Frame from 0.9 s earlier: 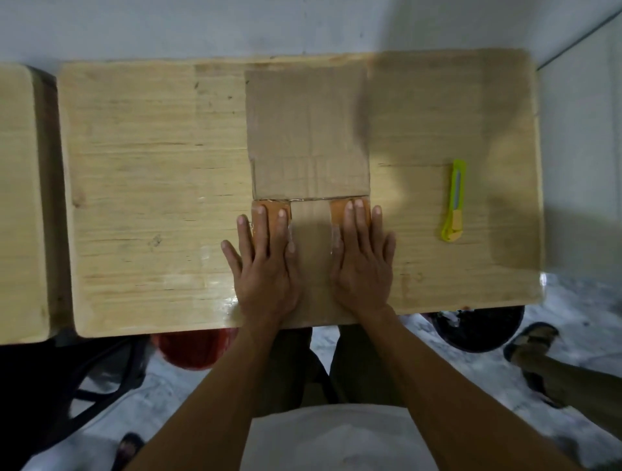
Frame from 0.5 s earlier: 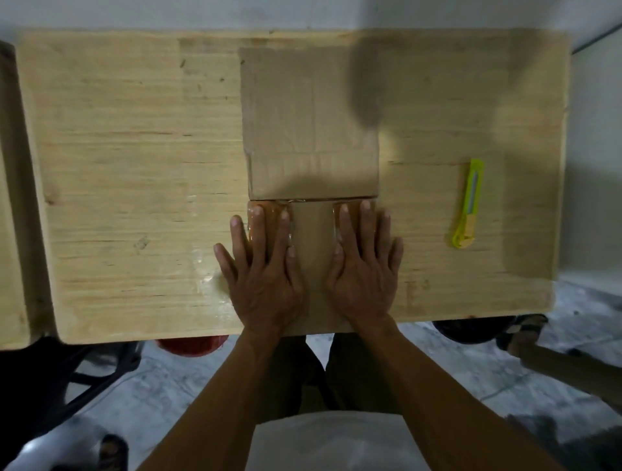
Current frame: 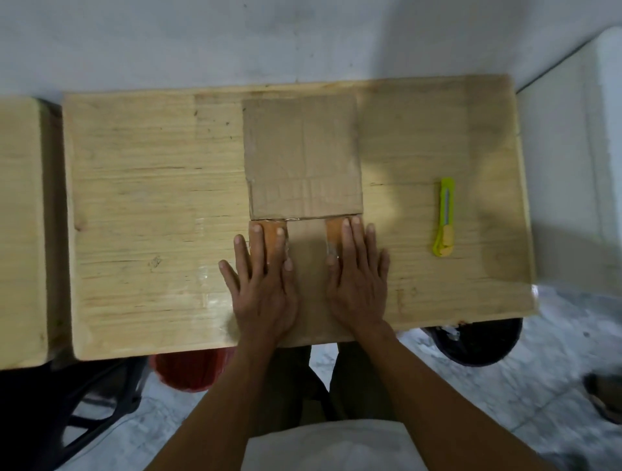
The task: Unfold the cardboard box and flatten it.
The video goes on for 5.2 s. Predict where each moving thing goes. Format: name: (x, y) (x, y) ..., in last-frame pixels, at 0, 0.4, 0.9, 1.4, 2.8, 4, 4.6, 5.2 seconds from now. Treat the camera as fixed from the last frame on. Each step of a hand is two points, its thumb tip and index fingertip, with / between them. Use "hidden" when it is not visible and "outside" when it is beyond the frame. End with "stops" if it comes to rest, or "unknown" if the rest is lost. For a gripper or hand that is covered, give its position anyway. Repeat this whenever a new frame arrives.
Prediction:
flattened cardboard box with brown tape: (306, 218) (306, 218) (304, 214) (303, 215) (316, 282) (319, 295) (317, 243) (316, 237)
left hand: (288, 264)/(275, 232) (265, 218)/(249, 190) (256, 193)/(241, 177) (255, 192)/(231, 170) (264, 199)/(279, 221) (291, 268)/(282, 246) (299, 230)/(278, 196) (300, 228)/(277, 197)
right hand: (332, 255)/(348, 222) (355, 214)/(373, 187) (347, 188)/(367, 164) (349, 201)/(362, 167) (357, 210)/(352, 195) (345, 263)/(351, 233) (333, 227)/(356, 192) (330, 227)/(355, 193)

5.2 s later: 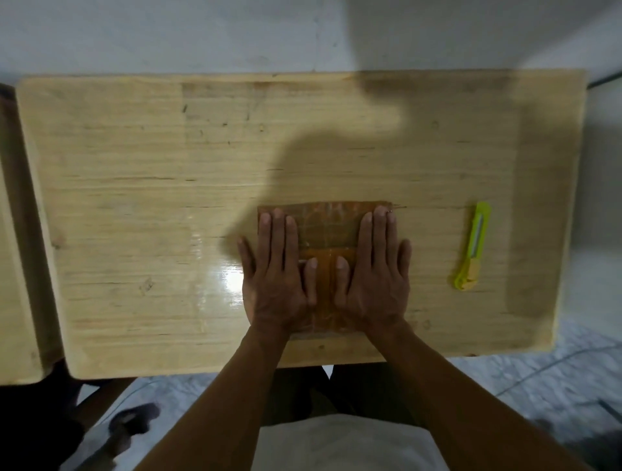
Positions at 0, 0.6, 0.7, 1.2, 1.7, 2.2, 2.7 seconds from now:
flattened cardboard box with brown tape: (326, 267) (324, 272) (325, 274) (331, 323) (488, 415) outside outside
left hand: (309, 256)/(283, 218) (311, 259)/(286, 221) (309, 262)/(281, 226) (311, 286)/(294, 250) (515, 413)/(520, 332) outside outside
right hand: (343, 256)/(373, 217) (343, 259)/(375, 220) (348, 263)/(389, 231) (366, 301)/(411, 266) (556, 407)/outside outside outside

